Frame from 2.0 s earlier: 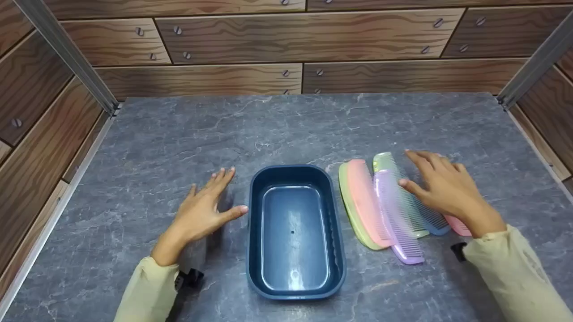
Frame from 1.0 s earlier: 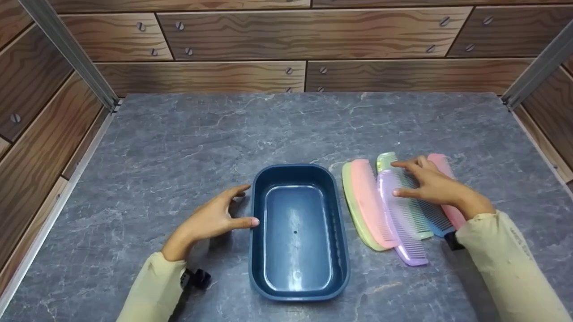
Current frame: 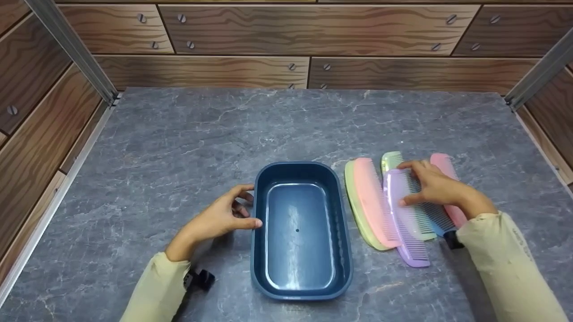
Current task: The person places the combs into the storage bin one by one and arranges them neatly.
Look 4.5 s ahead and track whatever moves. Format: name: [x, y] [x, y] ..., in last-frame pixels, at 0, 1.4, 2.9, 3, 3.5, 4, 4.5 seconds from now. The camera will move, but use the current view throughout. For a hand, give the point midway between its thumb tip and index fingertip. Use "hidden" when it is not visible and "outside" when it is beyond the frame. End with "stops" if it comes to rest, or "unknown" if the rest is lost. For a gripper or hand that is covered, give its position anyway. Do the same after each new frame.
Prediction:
purple comb: [405, 217] [411, 216] [410, 212] [409, 211] [402, 202] [373, 199] [337, 205]
right hand: [401, 189] [417, 184] [428, 178] [428, 176] [422, 167] [392, 160] [359, 164]

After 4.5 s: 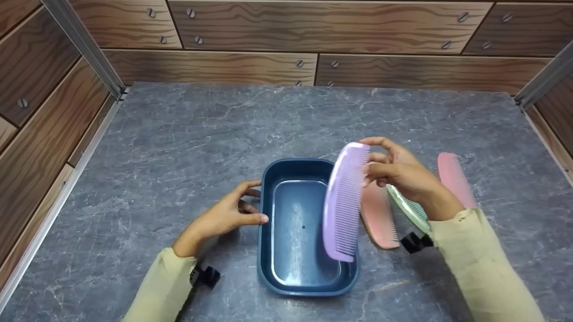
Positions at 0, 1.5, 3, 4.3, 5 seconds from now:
purple comb: [344, 202] [286, 225] [289, 235] stops
right hand: [367, 162] [305, 186] [310, 183] [373, 155] [380, 162]

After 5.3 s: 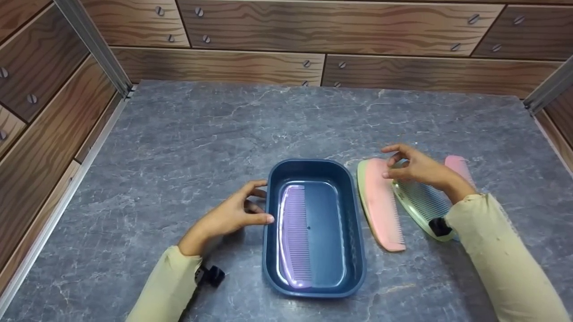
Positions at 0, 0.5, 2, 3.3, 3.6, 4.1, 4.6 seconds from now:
light pink comb: [381, 205] [381, 204] [384, 206] [392, 206] [391, 206] [396, 203] [404, 194]
right hand: [387, 167] [385, 171] [390, 176] [395, 171] [395, 171] [396, 170] [409, 161]

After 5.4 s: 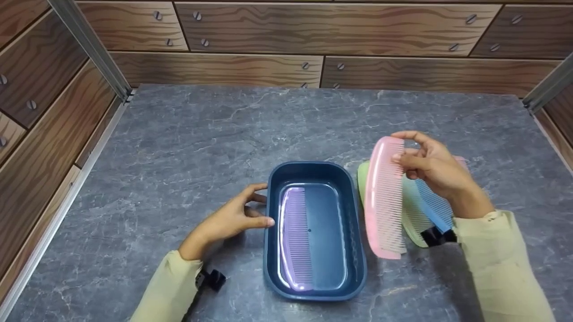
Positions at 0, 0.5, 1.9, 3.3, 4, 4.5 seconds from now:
light pink comb: [384, 197] [366, 200] [337, 222] [333, 224] [332, 229] [320, 236]
right hand: [397, 153] [379, 157] [349, 177] [346, 184] [344, 184] [350, 179]

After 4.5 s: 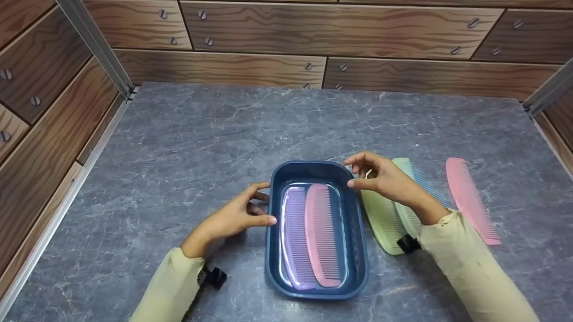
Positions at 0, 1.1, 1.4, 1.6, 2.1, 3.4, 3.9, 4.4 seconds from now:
right hand: [352, 179] [352, 182] [343, 189] [335, 193] [315, 210] [318, 232] stops

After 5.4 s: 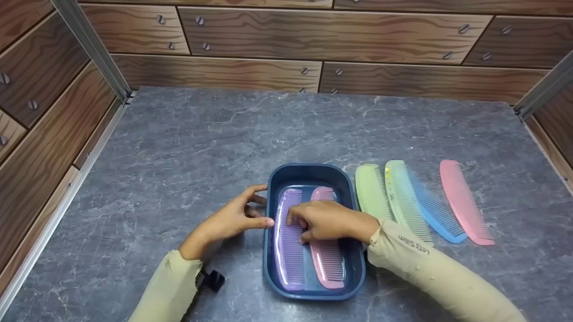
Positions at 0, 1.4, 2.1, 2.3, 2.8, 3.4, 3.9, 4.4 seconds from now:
right hand: [303, 236] [337, 199] [387, 157] [396, 152] [409, 154] [403, 170] [402, 172] [400, 175]

